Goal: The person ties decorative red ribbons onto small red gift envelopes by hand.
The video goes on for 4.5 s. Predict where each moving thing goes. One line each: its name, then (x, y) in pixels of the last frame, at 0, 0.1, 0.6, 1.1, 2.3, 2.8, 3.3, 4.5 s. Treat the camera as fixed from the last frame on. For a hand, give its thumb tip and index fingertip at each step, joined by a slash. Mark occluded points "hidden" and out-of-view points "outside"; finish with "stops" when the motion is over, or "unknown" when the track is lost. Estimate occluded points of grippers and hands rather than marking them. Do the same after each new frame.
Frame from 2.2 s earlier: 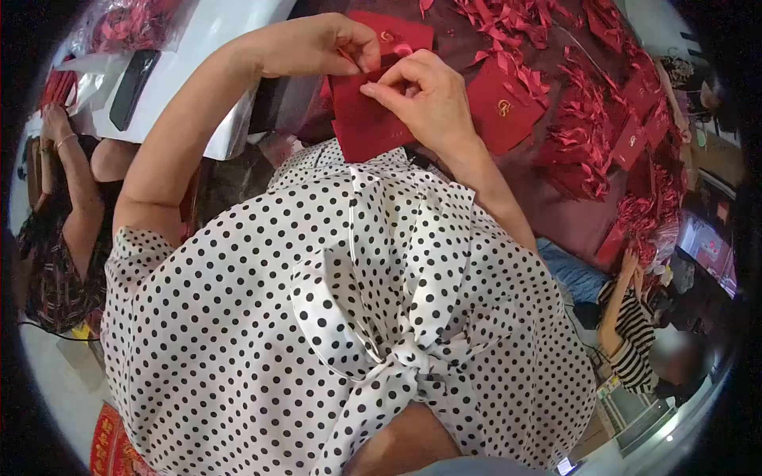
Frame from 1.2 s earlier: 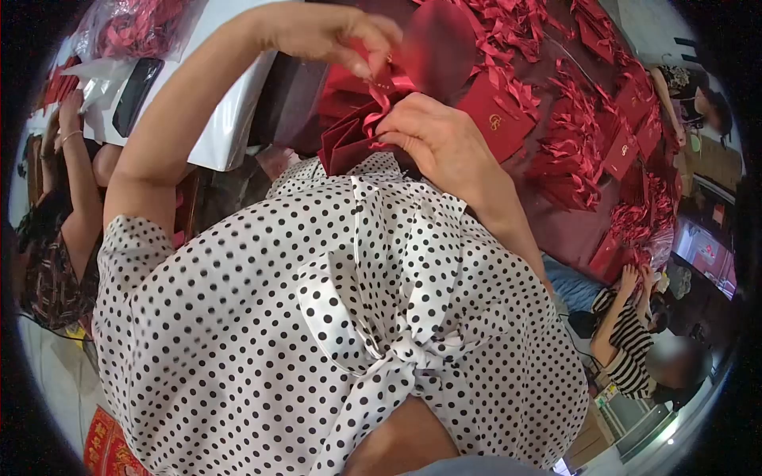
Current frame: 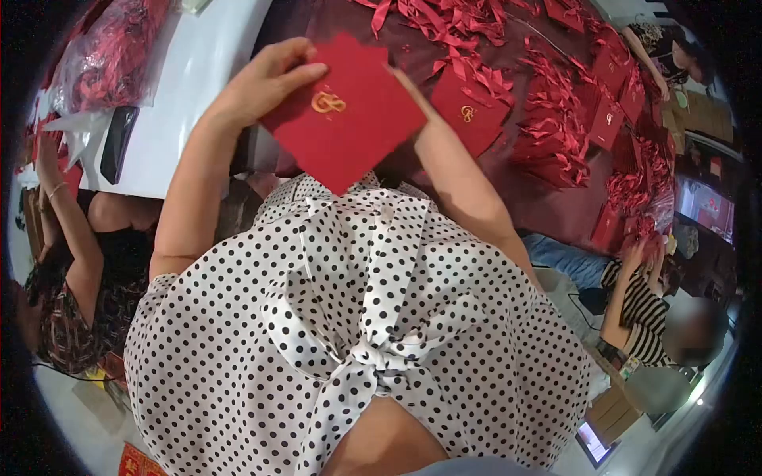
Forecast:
small red paper gift bag with gold logo: (343, 117) (319, 105) (323, 114) (320, 118) (332, 124) (332, 120) (331, 120) (341, 119)
red satin ribbon: hidden hidden (386, 8) (357, 68) (366, 65) (358, 60) (346, 59) (330, 57)
left hand: (326, 70)/(314, 71) (300, 57)/(289, 63) (315, 75)/(315, 75) (316, 77)/(329, 73) (331, 84)/(339, 74) (332, 70)/(332, 75) (337, 67)/(334, 75) (288, 46)/(299, 49)
right hand: (359, 64)/(347, 71) (392, 46)/(390, 49) (375, 34)/(379, 26) (353, 84)/(357, 80) (357, 87)/(361, 86) (352, 80)/(359, 78) (339, 82)/(349, 69) (369, 82)/(365, 63)

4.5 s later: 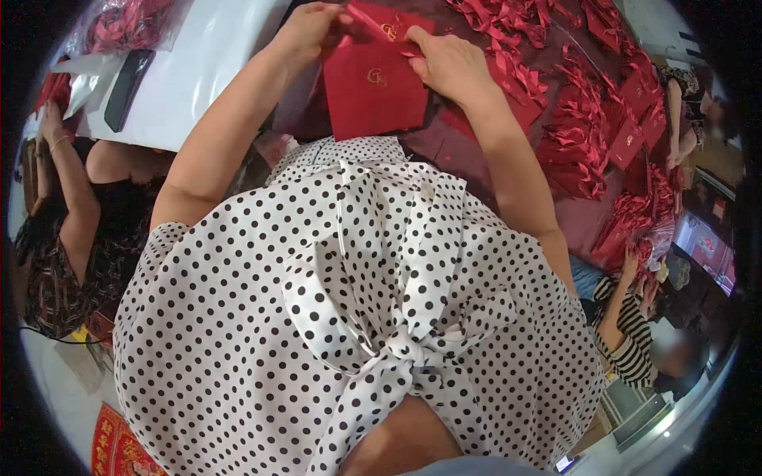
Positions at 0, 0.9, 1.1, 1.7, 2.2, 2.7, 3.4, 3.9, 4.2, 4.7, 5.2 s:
small red paper gift bag with gold logo: (376, 90) (387, 99) (396, 111) (389, 115) (387, 114) (385, 115) (357, 110) (358, 111) (404, 107) (486, 116) (502, 111)
small red paper gift bag with gold logo: (391, 29) (391, 29) (391, 29) (391, 29) (391, 29) (391, 29) (391, 29) (391, 29) (391, 29) (395, 33) (397, 47)
red satin ribbon: (375, 26) (447, 64) (412, 82) (418, 98) (419, 100) (419, 85) (392, 84) (368, 84) (375, 59) (502, 72) hidden
left hand: (330, 8)/(341, 12) (381, 55)/(364, 59) (381, 59)/(382, 70) (369, 67)/(378, 68) (376, 64)/(381, 68) (380, 63)/(373, 65) (369, 65)/(359, 66) (349, 56)/(352, 46) (356, 21)/(350, 24) (400, 19)/outside (385, 32)/(388, 5)
right hand: (414, 59)/(413, 39) (470, 75)/(463, 62) (409, 61)/(399, 57) (410, 68)/(408, 59) (410, 68)/(408, 63) (393, 76)/(399, 71) (373, 81)/(386, 71) (369, 115)/(388, 109) (406, 103)/(421, 98) (489, 97)/(495, 91) (529, 32)/(530, 44)

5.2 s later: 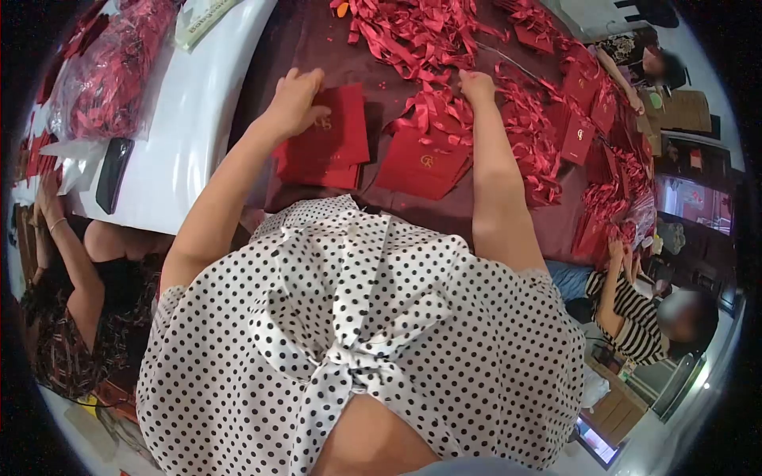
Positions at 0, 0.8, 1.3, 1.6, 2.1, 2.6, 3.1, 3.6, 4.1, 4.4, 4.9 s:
small red paper gift bag with gold logo: (327, 126) (313, 147) (322, 154) (315, 162) (314, 174) (313, 179) (323, 174) (324, 174) (327, 170) (322, 173) (323, 179)
red satin ribbon: (464, 71) (439, 72) (378, 83) (351, 95) (347, 109) (347, 116) (356, 109) (357, 109) (360, 110) (359, 120) (326, 124)
left hand: (321, 111)/(318, 85) (311, 115)/(311, 111) (323, 113)/(322, 111) (318, 119)/(327, 116) (313, 130)/(322, 130) (316, 131)/(320, 129) (322, 122)/(323, 125) (327, 123)/(323, 128) (336, 120)/(331, 123) (325, 111)/(328, 116) (307, 123)/(313, 115)
right hand: (457, 68)/(462, 80) (432, 70)/(443, 74) (396, 77)/(391, 70) (341, 116)/(342, 115) (344, 128)/(343, 125) (340, 134)/(341, 132) (346, 131)/(348, 129) (349, 132)/(349, 127) (343, 126)/(348, 122) (334, 126)/(340, 118) (340, 136)/(344, 116)

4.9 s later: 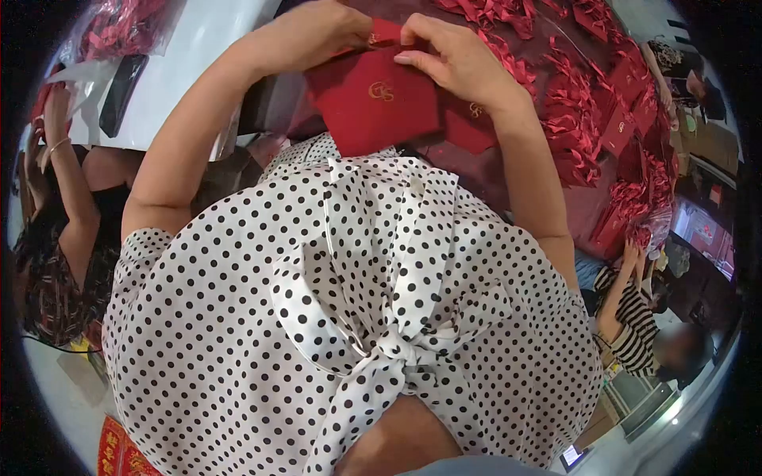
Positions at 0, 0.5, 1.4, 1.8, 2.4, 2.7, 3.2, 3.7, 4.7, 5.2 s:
small red paper gift bag with gold logo: (376, 101) (375, 101) (388, 99) (391, 108) (380, 100) (379, 103) (368, 102) (368, 97) (365, 103) (354, 95)
red satin ribbon: (387, 43) (386, 46) (464, 87) (437, 80) (408, 79) (411, 72) (390, 71) (386, 51) (380, 56) (371, 39)
left hand: (363, 38)/(370, 31) (352, 52)/(349, 58) (363, 53)/(361, 58) (369, 62)/(369, 65) (361, 48)/(367, 55) (367, 51)/(367, 60) (367, 55)/(355, 62) (365, 44)/(369, 56) (348, 22)/(361, 24) (355, 37)/(351, 32)
right hand: (402, 58)/(411, 38) (411, 69)/(417, 46) (509, 168)/(515, 122) (439, 102)/(434, 94) (397, 72)/(392, 67) (386, 69)/(386, 65) (378, 67)/(385, 65) (372, 68)/(385, 53) (393, 102)/(416, 92) (370, 85)/(385, 64)

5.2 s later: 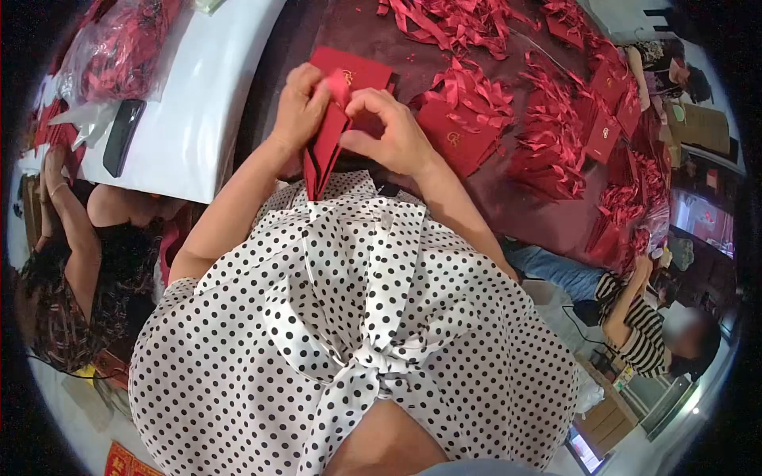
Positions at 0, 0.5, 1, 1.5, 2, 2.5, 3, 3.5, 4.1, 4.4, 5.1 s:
small red paper gift bag with gold logo: (327, 143) (326, 141) (319, 128) (323, 124) (304, 140) (307, 145) (317, 147) (346, 137) (349, 142) (368, 137) (348, 139)
red satin ribbon: (339, 86) (273, 79) hidden hidden hidden hidden hidden hidden hidden hidden hidden
red satin ribbon: hidden hidden (446, 43) (440, 2) (330, 82) (335, 94) (368, 76) (393, 64) (407, 66) (380, 85) (347, 74)
left hand: (325, 83)/(322, 79) (354, 88)/(345, 69) (319, 91)/(308, 97) (317, 72)/(312, 71) (300, 80)/(302, 84) (310, 80)/(309, 94) (339, 79)/(348, 78) (357, 81)/(350, 78) (354, 113)/(354, 110) (325, 86)/(325, 82) (318, 115)/(308, 110)
right hand: (339, 134)/(352, 111) (366, 77)/(361, 76) (447, 49)/(456, 46) (441, 11)/(444, 5) (332, 90)/(329, 82) (336, 99)/(338, 91) (349, 108)/(343, 101) (366, 93)/(371, 91) (368, 117)/(378, 101) (396, 117)/(409, 101) (386, 115)/(392, 79)

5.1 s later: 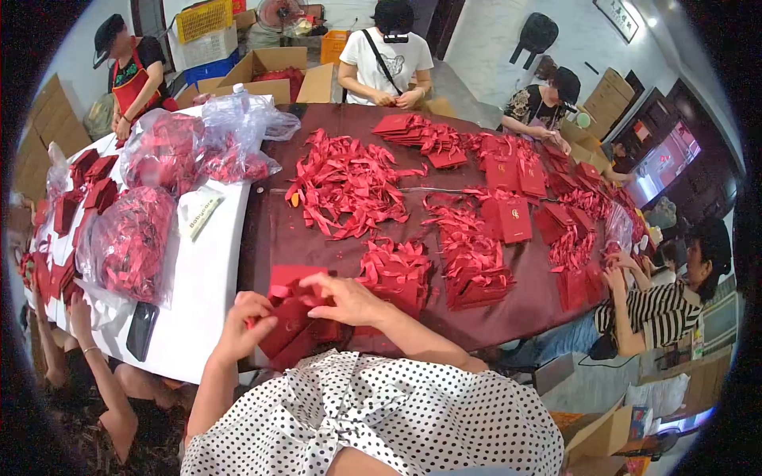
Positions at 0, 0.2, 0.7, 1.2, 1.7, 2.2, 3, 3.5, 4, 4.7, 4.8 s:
small red paper gift bag with gold logo: (295, 333) (280, 320) (303, 326) (316, 335) (311, 339) (312, 340) (313, 343) (312, 343) (310, 345) (299, 333) (298, 329)
red satin ribbon: (281, 292) (303, 282) (327, 277) (304, 300) (315, 321) (308, 315) (312, 317) (306, 309) (304, 308) (296, 299) (293, 302)
left hand: (273, 321)/(265, 319) (248, 302)/(242, 304) (275, 308)/(269, 311) (291, 311)/(291, 317) (284, 313)/(287, 317) (285, 313)/(290, 313) (291, 314)/(294, 318) (292, 316)/(291, 321) (291, 315)/(292, 322) (294, 331)/(290, 326) (287, 335)/(285, 330)
right hand: (313, 311)/(309, 286) (334, 290)/(334, 278) (361, 280)/(353, 274) (308, 305)/(303, 301) (307, 310)/(304, 309) (301, 308)/(303, 304) (306, 309)/(307, 305) (305, 322)/(307, 317) (303, 322)/(306, 316) (298, 325)/(298, 316) (301, 334)/(299, 324)

